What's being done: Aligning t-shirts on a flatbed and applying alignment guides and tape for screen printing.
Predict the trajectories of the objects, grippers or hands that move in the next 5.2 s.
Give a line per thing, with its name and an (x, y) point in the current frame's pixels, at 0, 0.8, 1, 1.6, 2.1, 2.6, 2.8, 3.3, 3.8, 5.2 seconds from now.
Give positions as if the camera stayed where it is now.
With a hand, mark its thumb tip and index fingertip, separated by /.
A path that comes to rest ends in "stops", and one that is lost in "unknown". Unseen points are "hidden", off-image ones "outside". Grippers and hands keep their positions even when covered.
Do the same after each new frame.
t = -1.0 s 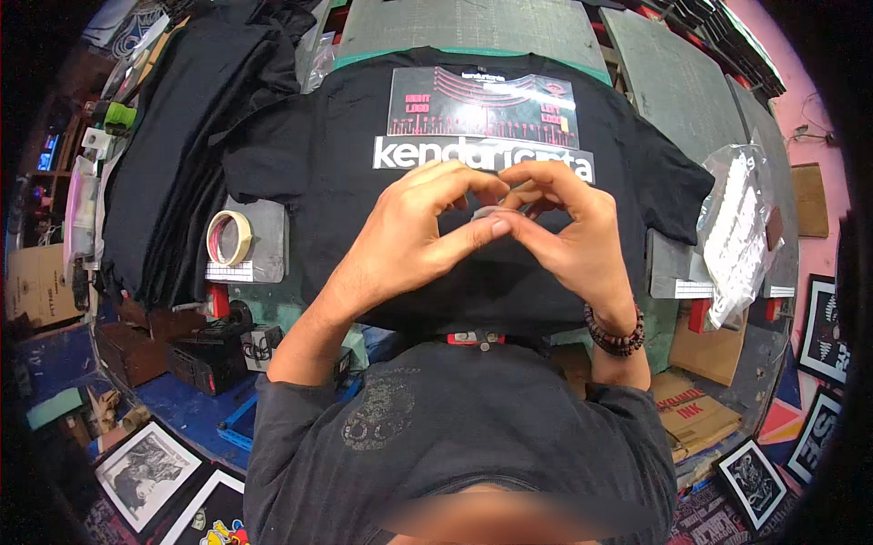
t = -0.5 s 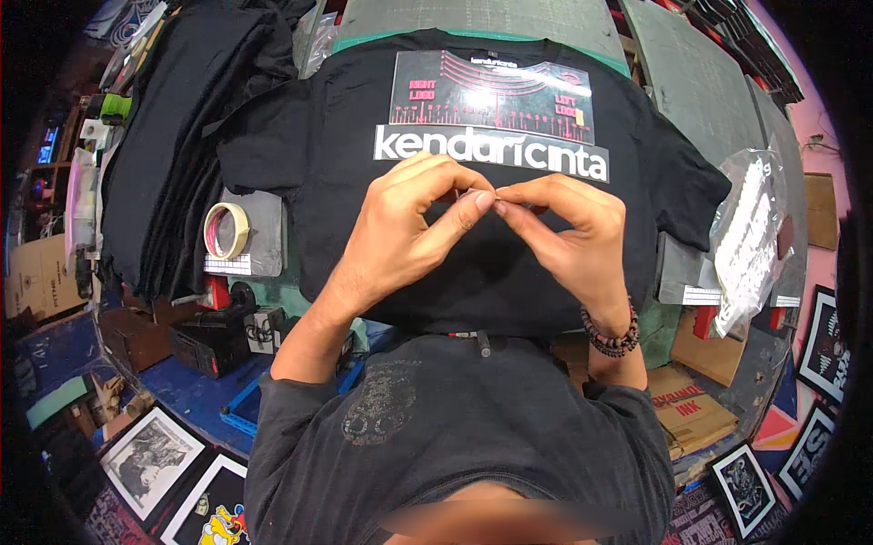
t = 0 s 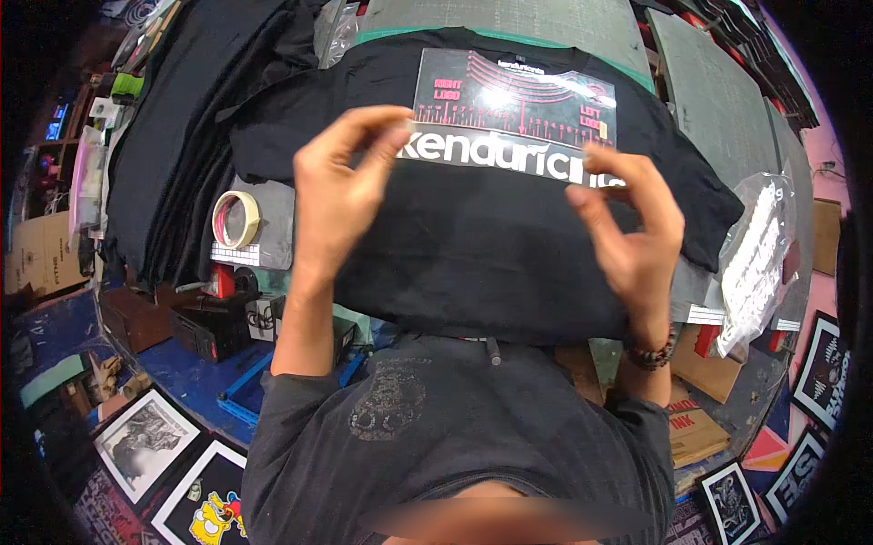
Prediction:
small piece of masking tape: (412, 125) (390, 138) (396, 137) (398, 138) (395, 136) stops
small piece of masking tape: hidden hidden hidden hidden hidden (661, 125) (650, 168) (620, 177) (611, 175) (622, 178)
clear alignment ruler with pink markings: (516, 98) (516, 98) (516, 98) (516, 98) (516, 98) (516, 98) (516, 98) (516, 98) (516, 98) (535, 11)
left hand: (411, 137)/(404, 117) (386, 133)/(376, 97) (389, 134)/(379, 89) (394, 136)/(380, 101) (395, 131)/(383, 107) (534, 157)/(530, 144) (568, 168)/(568, 159) (597, 181)/(607, 165) (595, 183)/(607, 167) (378, 170)/(380, 132)
right hand: (573, 192)/(582, 148) (521, 152)/(499, 104) (523, 152)/(501, 104) (526, 153)/(502, 104) (522, 152)/(499, 102) (651, 137)/(658, 118) (653, 166)/(654, 159) (626, 179)/(638, 148) (624, 172)/(647, 148) (537, 40)/(537, 12)

